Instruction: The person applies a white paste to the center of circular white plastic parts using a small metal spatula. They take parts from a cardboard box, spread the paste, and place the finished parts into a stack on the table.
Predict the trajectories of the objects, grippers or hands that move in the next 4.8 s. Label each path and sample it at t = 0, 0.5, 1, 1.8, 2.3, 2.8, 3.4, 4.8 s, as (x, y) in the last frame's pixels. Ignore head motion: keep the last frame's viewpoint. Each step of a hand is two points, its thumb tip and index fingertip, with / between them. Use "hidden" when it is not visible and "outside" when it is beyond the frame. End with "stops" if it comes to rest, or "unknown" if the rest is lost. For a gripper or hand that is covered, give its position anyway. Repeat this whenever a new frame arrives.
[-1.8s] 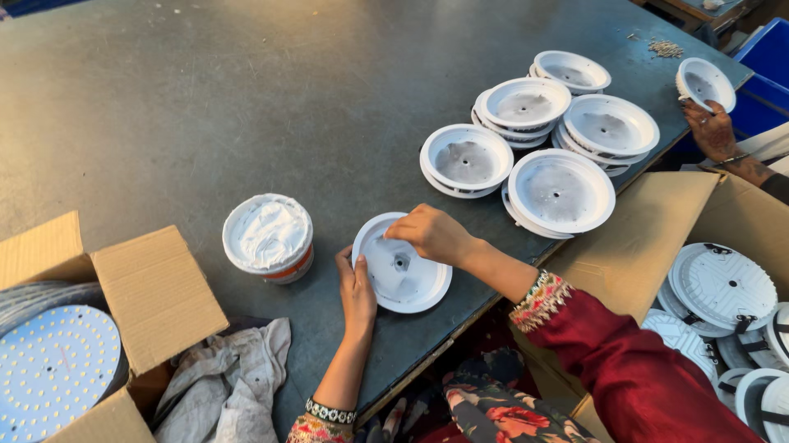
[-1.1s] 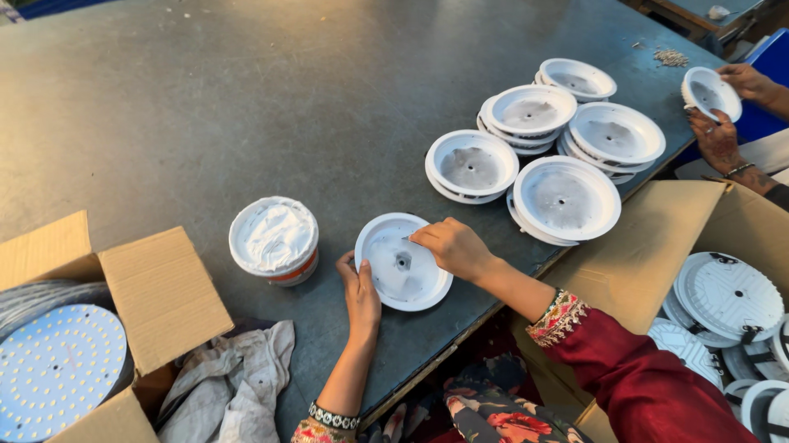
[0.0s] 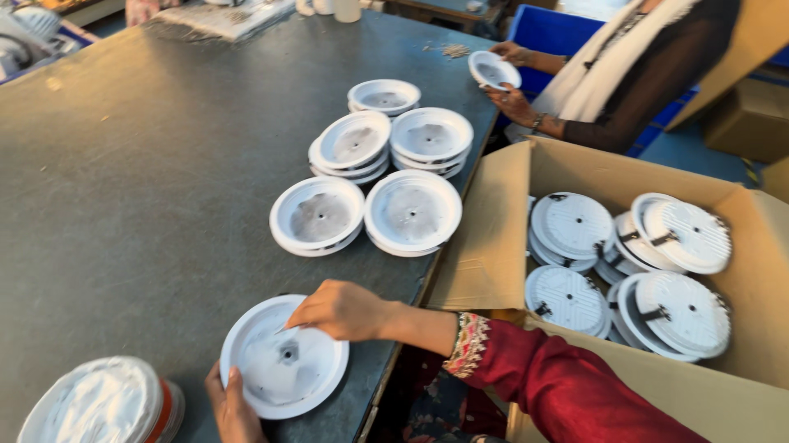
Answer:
small metal spatula: (285, 329) (258, 351) (305, 362) (297, 397) (174, 365) (70, 418) (80, 342) (57, 329)
left hand: (233, 369)/(228, 356) (230, 359)/(243, 341) (219, 367)/(236, 345) (232, 362)/(243, 344) (221, 361)/(221, 351) (223, 361)/(223, 350) (227, 358)/(229, 347) (229, 360)/(232, 349)
right hand: (305, 332)/(290, 327) (284, 344)/(267, 354) (334, 361)/(310, 370) (320, 405)/(297, 403) (202, 349)/(176, 347) (113, 408)/(89, 427) (94, 337)/(73, 335) (59, 312)/(49, 317)

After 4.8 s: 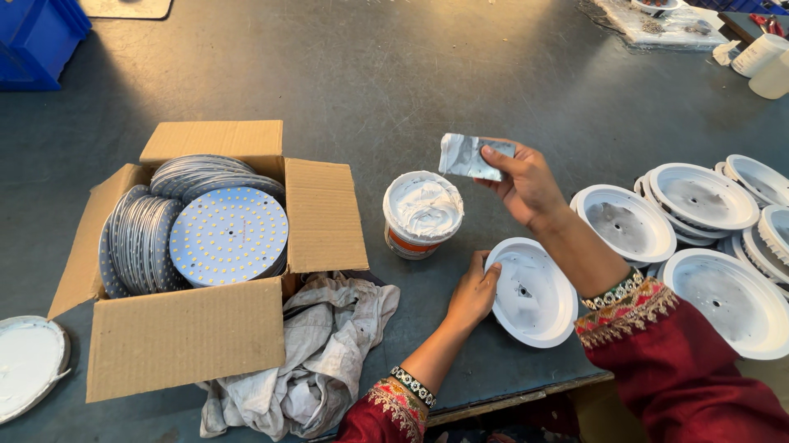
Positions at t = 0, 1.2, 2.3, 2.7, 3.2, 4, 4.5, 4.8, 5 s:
small metal spatula: (475, 158) (463, 165) (532, 278) (537, 318) (595, 307) (565, 322) (552, 288) (543, 309) (549, 316)
round LED circuit board: (229, 236) (231, 230) (523, 271) (517, 278) (558, 303) (559, 276) (556, 280) (541, 272) (539, 272)
left hand: (494, 265)/(491, 260) (275, 263)/(222, 186) (477, 277)/(484, 211) (495, 295)/(491, 230) (481, 278)/(532, 246) (539, 291)/(511, 219) (536, 296)/(513, 222) (523, 282)/(492, 220) (515, 277)/(491, 219)
right hand: (489, 150)/(477, 148) (472, 159)/(462, 154) (563, 303)/(558, 284) (566, 360)/(549, 342) (619, 314)/(602, 297) (594, 347)/(590, 326) (575, 313)/(571, 292) (573, 340)/(564, 321) (580, 334)/(574, 318)

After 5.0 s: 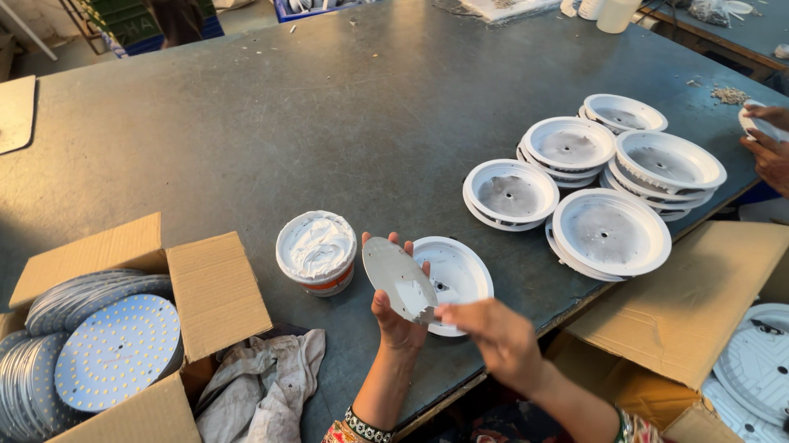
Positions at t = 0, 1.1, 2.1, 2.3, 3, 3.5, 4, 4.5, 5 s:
small metal spatula: (427, 315) (412, 315) (419, 277) (416, 306) (429, 261) (379, 250) (308, 245) (284, 247) (279, 262)
round LED circuit board: (399, 279) (388, 278) (398, 277) (390, 277) (431, 291) (388, 276) (431, 286) (431, 288) (431, 279)
left hand: (380, 293)/(364, 237) (369, 287)/(353, 239) (365, 283)/(372, 234) (362, 286)/(357, 237) (412, 301)/(418, 237) (345, 280)/(374, 235) (386, 266)/(438, 248) (388, 261)/(439, 244) (387, 269)/(439, 246)
right hand: (463, 320)/(445, 309) (448, 332)/(427, 318) (446, 291)/(433, 278) (448, 324)/(431, 308) (447, 285)/(436, 267) (410, 266)/(395, 250) (328, 249)/(315, 254) (293, 244)/(282, 242) (294, 261)/(284, 251)

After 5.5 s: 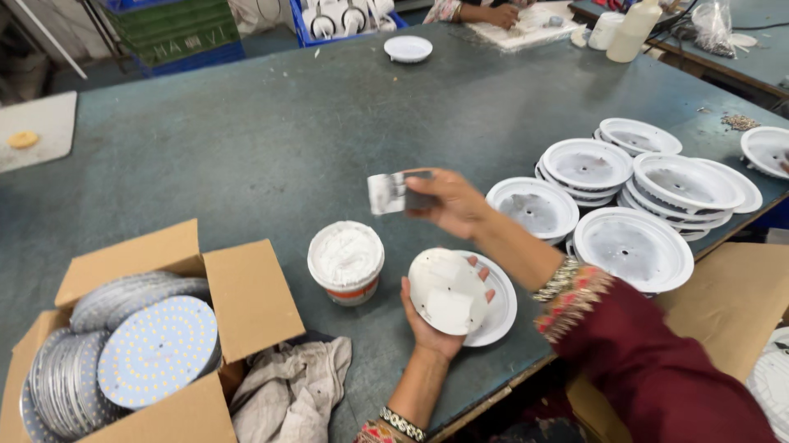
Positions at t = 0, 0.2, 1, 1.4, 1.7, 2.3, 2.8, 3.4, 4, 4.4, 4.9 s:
small metal spatula: (399, 192) (473, 237) (475, 260) (470, 277) (456, 256) (473, 300) (466, 281) (467, 273) (472, 286) (476, 324) (471, 262)
round LED circuit board: (448, 292) (446, 285) (465, 293) (452, 290) (451, 287) (439, 290) (440, 291) (439, 290) (436, 290) (431, 288) (447, 288)
left hand: (400, 278)/(443, 250) (405, 279)/(438, 241) (449, 297)/(451, 248) (414, 282)/(444, 246) (411, 277)/(445, 243) (397, 278)/(427, 246) (404, 281)/(429, 251) (403, 283)/(425, 248) (398, 281)/(423, 249) (395, 284)/(413, 249) (415, 286)/(436, 245)
right hand: (414, 179)/(401, 177) (484, 236)/(473, 226) (483, 270)/(478, 255) (489, 286)/(477, 268) (484, 272)/(468, 258) (503, 305)/(485, 294) (488, 297)/(477, 283) (493, 285)/(481, 274) (492, 290)/(480, 279) (505, 336)/(490, 322) (494, 271)/(483, 259)

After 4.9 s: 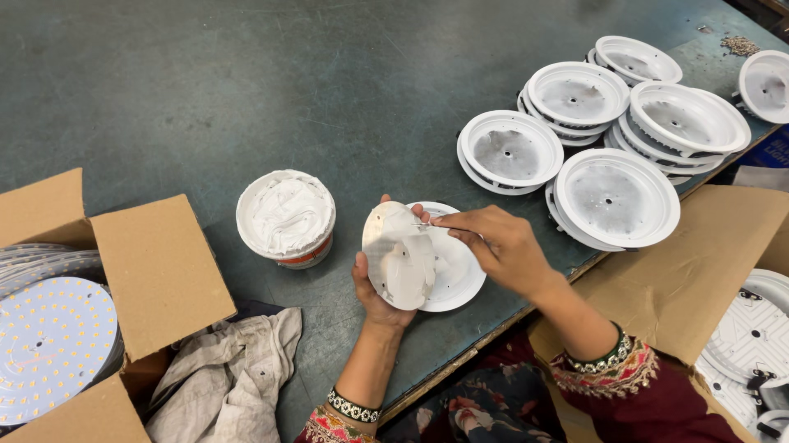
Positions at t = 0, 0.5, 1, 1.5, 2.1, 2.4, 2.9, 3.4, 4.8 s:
small metal spatula: (427, 224) (423, 245) (459, 251) (378, 266) (387, 245) (392, 232) (373, 266) (364, 251) (618, 267)
round LED circuit board: (398, 255) (396, 259) (405, 267) (368, 263) (347, 270) (347, 273) (336, 266) (325, 276) (473, 241)
left hand: (356, 257)/(388, 201) (356, 253)/(389, 203) (371, 257)/(390, 204) (347, 252)/(373, 201) (359, 264)/(377, 200) (358, 269)/(380, 201) (352, 260)/(362, 198) (331, 259)/(360, 199) (458, 269)/(444, 211)
right hand: (453, 235)/(441, 220) (450, 259)/(436, 246) (478, 260)/(464, 247) (405, 296)/(386, 279) (419, 261)/(405, 246) (422, 242)/(410, 227) (407, 285)/(393, 271) (410, 258)/(383, 246) (645, 268)/(632, 255)

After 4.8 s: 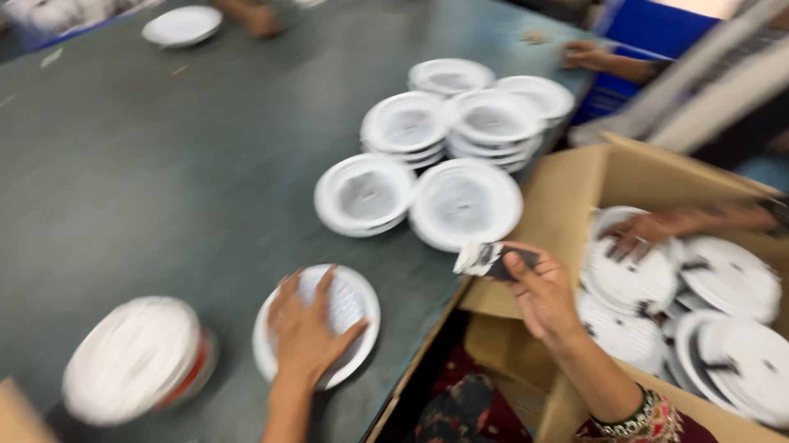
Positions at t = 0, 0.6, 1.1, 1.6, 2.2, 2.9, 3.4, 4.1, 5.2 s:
small metal spatula: (493, 261) (615, 238) (657, 284) (634, 265) (591, 237) (508, 266) (507, 251) (524, 251) (588, 256)
round white plastic housing: (317, 327) (322, 295) (291, 167) outside outside outside hidden hidden hidden
round LED circuit board: (324, 317) (342, 283) (298, 160) outside outside outside hidden hidden hidden
round white plastic housing: (366, 191) (366, 191) (366, 191) (366, 191) (353, 194) (336, 358) (336, 353) (328, 335) (328, 335)
round white plastic housing: (466, 203) (466, 203) (466, 203) (466, 203) (466, 203) (481, 286) (461, 288) (387, 216) (354, 193)
left hand: (365, 320)/(330, 271) (335, 273)/(321, 244) (285, 223)/(292, 207) (315, 117)/(300, 101) (315, 175)/(306, 168) (294, 332)/(284, 323) (298, 340)/(273, 325) (348, 223)/(350, 225) (458, 254)/(465, 241)
right hand: (512, 254)/(500, 245) (636, 251)/(691, 226) (668, 263)/(666, 243) (654, 261)/(645, 249) (619, 243)/(610, 237) (533, 260)/(523, 252) (524, 251)/(519, 246) (549, 251)/(541, 240) (612, 264)/(605, 258)

